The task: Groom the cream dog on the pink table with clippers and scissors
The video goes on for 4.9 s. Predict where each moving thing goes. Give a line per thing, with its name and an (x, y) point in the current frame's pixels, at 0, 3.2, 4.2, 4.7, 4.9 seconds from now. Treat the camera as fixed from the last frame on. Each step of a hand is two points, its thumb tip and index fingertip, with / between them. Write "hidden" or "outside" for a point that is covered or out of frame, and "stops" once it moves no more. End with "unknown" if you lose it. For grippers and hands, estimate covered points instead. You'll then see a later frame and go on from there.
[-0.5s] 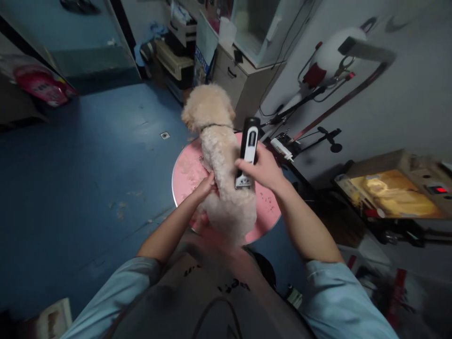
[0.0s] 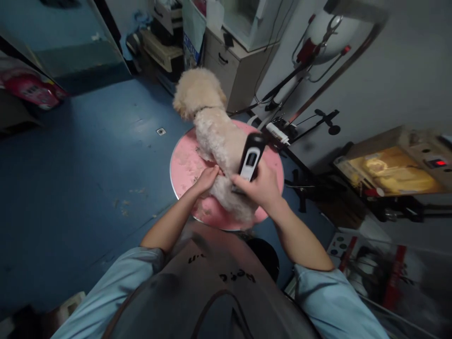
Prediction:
black and white electric clippers: (250, 162) (284, 201) (320, 205) (293, 229) (289, 234)
left hand: (220, 163)/(221, 177) (235, 213)/(226, 213) (215, 198)/(217, 197) (228, 210)/(224, 215) (217, 241)/(216, 245)
right hand: (231, 174)/(245, 167) (269, 199)/(269, 194) (294, 203)/(298, 191) (284, 226)/(284, 220) (282, 230)/(283, 224)

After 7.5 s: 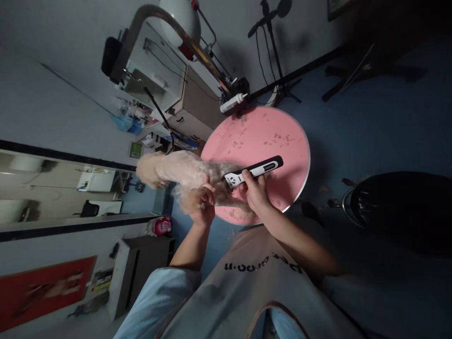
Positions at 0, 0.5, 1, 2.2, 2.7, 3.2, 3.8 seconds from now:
black and white electric clippers: (254, 171) (242, 166) (230, 161) (244, 178) (287, 186) (284, 152) (222, 160)
left hand: (202, 200)/(206, 201) (200, 196)/(206, 202) (199, 199)/(205, 201) (203, 168)/(201, 168) (220, 217)/(225, 207) (224, 186)/(233, 189) (227, 189)/(232, 187)

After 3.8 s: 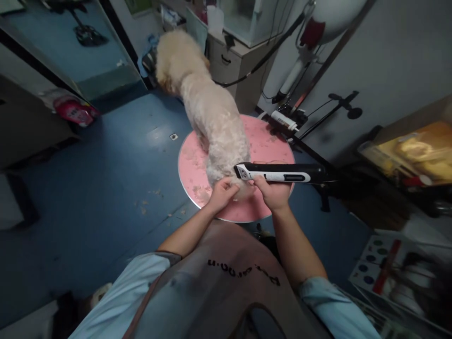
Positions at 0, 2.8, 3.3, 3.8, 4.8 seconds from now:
black and white electric clippers: (278, 173) (269, 223) (245, 219) (224, 215) (243, 189)
left hand: (242, 185)/(240, 184) (230, 170)/(229, 177) (251, 169)/(248, 168) (243, 161)/(244, 166) (240, 178)/(244, 181)
right hand: (254, 175)/(262, 164) (253, 222)/(258, 212) unknown

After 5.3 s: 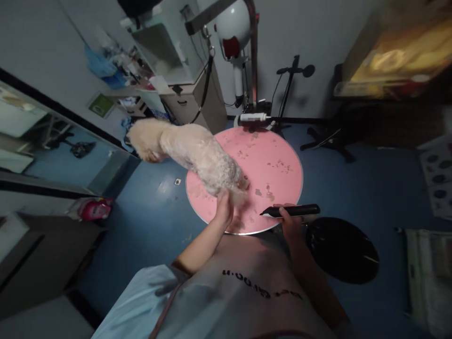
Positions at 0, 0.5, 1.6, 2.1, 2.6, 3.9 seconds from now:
black and white electric clippers: (291, 211) (278, 197) (263, 205) (278, 202) (281, 205) (248, 183)
left hand: (229, 186)/(235, 187) (231, 200)/(238, 209) (244, 211)/(250, 218) (215, 206)/(216, 202) (225, 189)/(227, 184) (230, 197)/(228, 193)
right hand: (279, 207)/(281, 207) (271, 195)/(268, 193) (251, 208)/(252, 201) (269, 203)/(265, 199) (271, 204)/(271, 201) (238, 188)/(238, 182)

